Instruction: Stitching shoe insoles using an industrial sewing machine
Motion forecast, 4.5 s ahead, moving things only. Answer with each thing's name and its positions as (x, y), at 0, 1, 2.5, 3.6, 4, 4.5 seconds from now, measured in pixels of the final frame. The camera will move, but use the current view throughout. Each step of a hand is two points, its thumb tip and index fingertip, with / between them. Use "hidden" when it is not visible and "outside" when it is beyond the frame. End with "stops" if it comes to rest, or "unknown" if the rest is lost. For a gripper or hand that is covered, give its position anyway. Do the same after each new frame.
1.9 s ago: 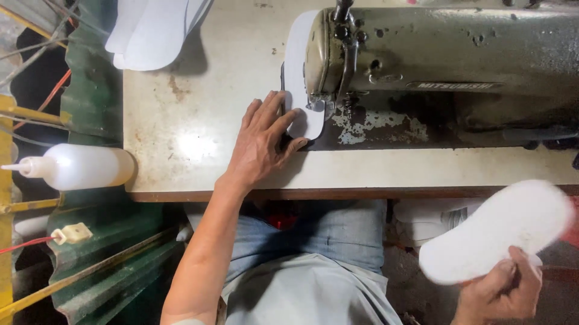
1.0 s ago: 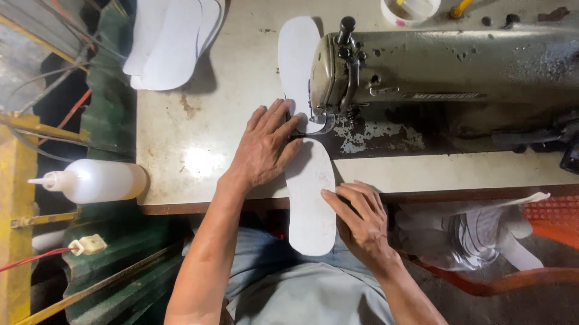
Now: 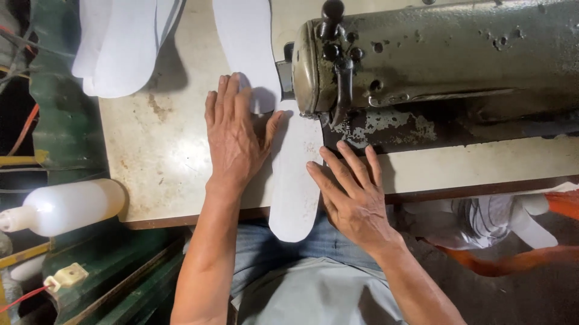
white shoe insole: (246, 45) (234, 137) outside stops
white shoe insole: (296, 172) (303, 165) (299, 139) (285, 109) (268, 94) (261, 125)
left hand: (285, 114)/(252, 88) (259, 232)/(247, 202) (301, 180)/(287, 151) (300, 149)/(293, 112) (300, 147)/(287, 114) (302, 165)/(286, 128)
right hand: (322, 184)/(306, 166) (318, 213)/(313, 178) (306, 184)/(323, 150) (317, 180)/(324, 148) (318, 179)/(323, 146) (324, 177)/(326, 141)

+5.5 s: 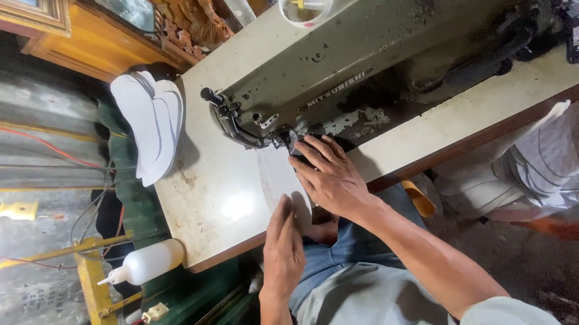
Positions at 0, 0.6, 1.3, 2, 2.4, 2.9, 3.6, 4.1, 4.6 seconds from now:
white shoe insole: (282, 183) (280, 179) (275, 172) (269, 159) (266, 154) (262, 151) (256, 148) (234, 149) (236, 175)
left hand: (297, 227)/(296, 207) (300, 220)/(289, 196) (295, 208)/(278, 183) (287, 191)/(270, 167) (282, 183)/(268, 160) (279, 176)/(265, 155) (276, 168)/(267, 150) (277, 170)/(266, 150) (283, 180)/(267, 161)

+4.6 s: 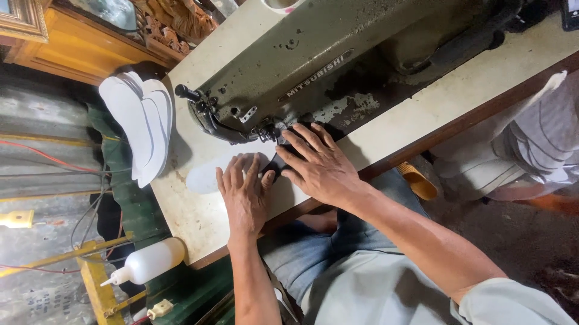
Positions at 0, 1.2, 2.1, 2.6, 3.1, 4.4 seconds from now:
white shoe insole: (226, 172) (266, 175) (268, 169) (267, 163) (266, 156) (260, 147)
left hand: (275, 174)/(258, 155) (281, 228)/(270, 205) (284, 216)/(278, 197) (280, 207)/(275, 187) (283, 197)/(274, 179) (273, 165)/(262, 150)

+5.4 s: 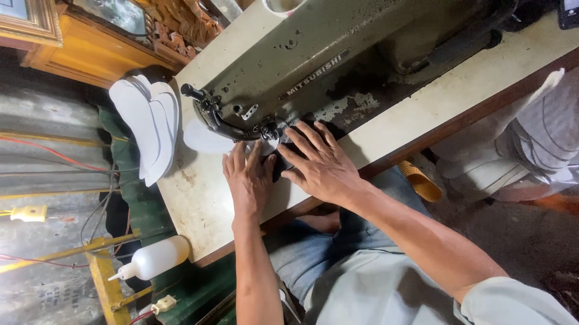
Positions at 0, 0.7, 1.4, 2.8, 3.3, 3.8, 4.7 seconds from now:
white shoe insole: (226, 144) (258, 168) (284, 172) (271, 163) (265, 155) (256, 151) (226, 125)
left hand: (274, 158)/(259, 143) (280, 188)/(271, 172) (315, 215)/(296, 190) (293, 190)/(265, 162) (284, 182)/(260, 156) (277, 172)/(258, 149) (274, 156)/(257, 141)
right hand: (282, 177)/(279, 148) (290, 170)/(283, 153) (299, 163)/(289, 150) (295, 162)/(286, 149) (290, 168)/(285, 151) (286, 171)/(280, 152) (278, 180)/(277, 151)

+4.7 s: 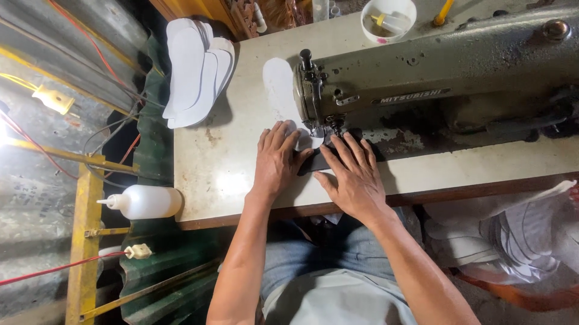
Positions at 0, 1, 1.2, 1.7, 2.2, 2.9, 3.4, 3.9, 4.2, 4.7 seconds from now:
white shoe insole: (286, 104) (272, 169) (284, 170) (298, 166) (302, 162) (288, 162) (278, 157) (283, 149) (278, 142) (273, 106)
left hand: (314, 152)/(301, 132) (318, 180)/(312, 166) (318, 187)/(318, 172) (309, 196)/(306, 174) (312, 209)/(311, 189) (307, 193)/(315, 178) (312, 182)/(312, 163) (313, 172)/(304, 151) (314, 163)/(305, 144) (302, 146)/(302, 137)
right hand: (315, 174)/(322, 148) (324, 172)/(323, 151) (326, 173)/(324, 152) (326, 171)/(322, 151) (330, 169)/(327, 148) (337, 167)/(333, 150) (341, 174)/(337, 153) (339, 171)/(329, 154) stops

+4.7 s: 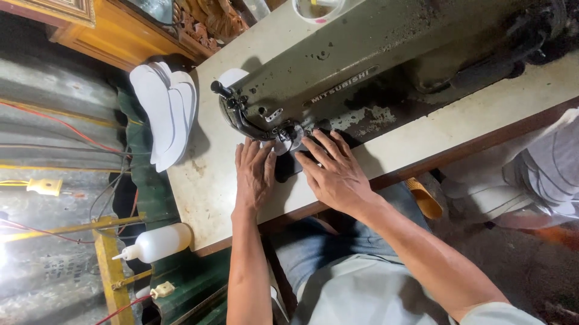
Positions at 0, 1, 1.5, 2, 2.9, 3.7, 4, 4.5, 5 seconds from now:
white shoe insole: (253, 113) (226, 110) (198, 116) (165, 124) stops
white shoe insole: hidden hidden hidden hidden outside (298, 243) (306, 223) (269, 249) (321, 190)
plastic squeeze bottle: (159, 243) (159, 243) (159, 243) (159, 243) (159, 243) (159, 243) (159, 243) (165, 246) (178, 241)
left hand: (272, 155)/(273, 144) (228, 157)/(229, 138) unknown
right hand: (306, 170)/(296, 156) (305, 171)/(299, 158) (374, 205)/(363, 187) (568, 158)/outside outside (318, 253)/(303, 225) (319, 222)/(300, 212) (274, 257)/(257, 229) (322, 199)/(314, 182)

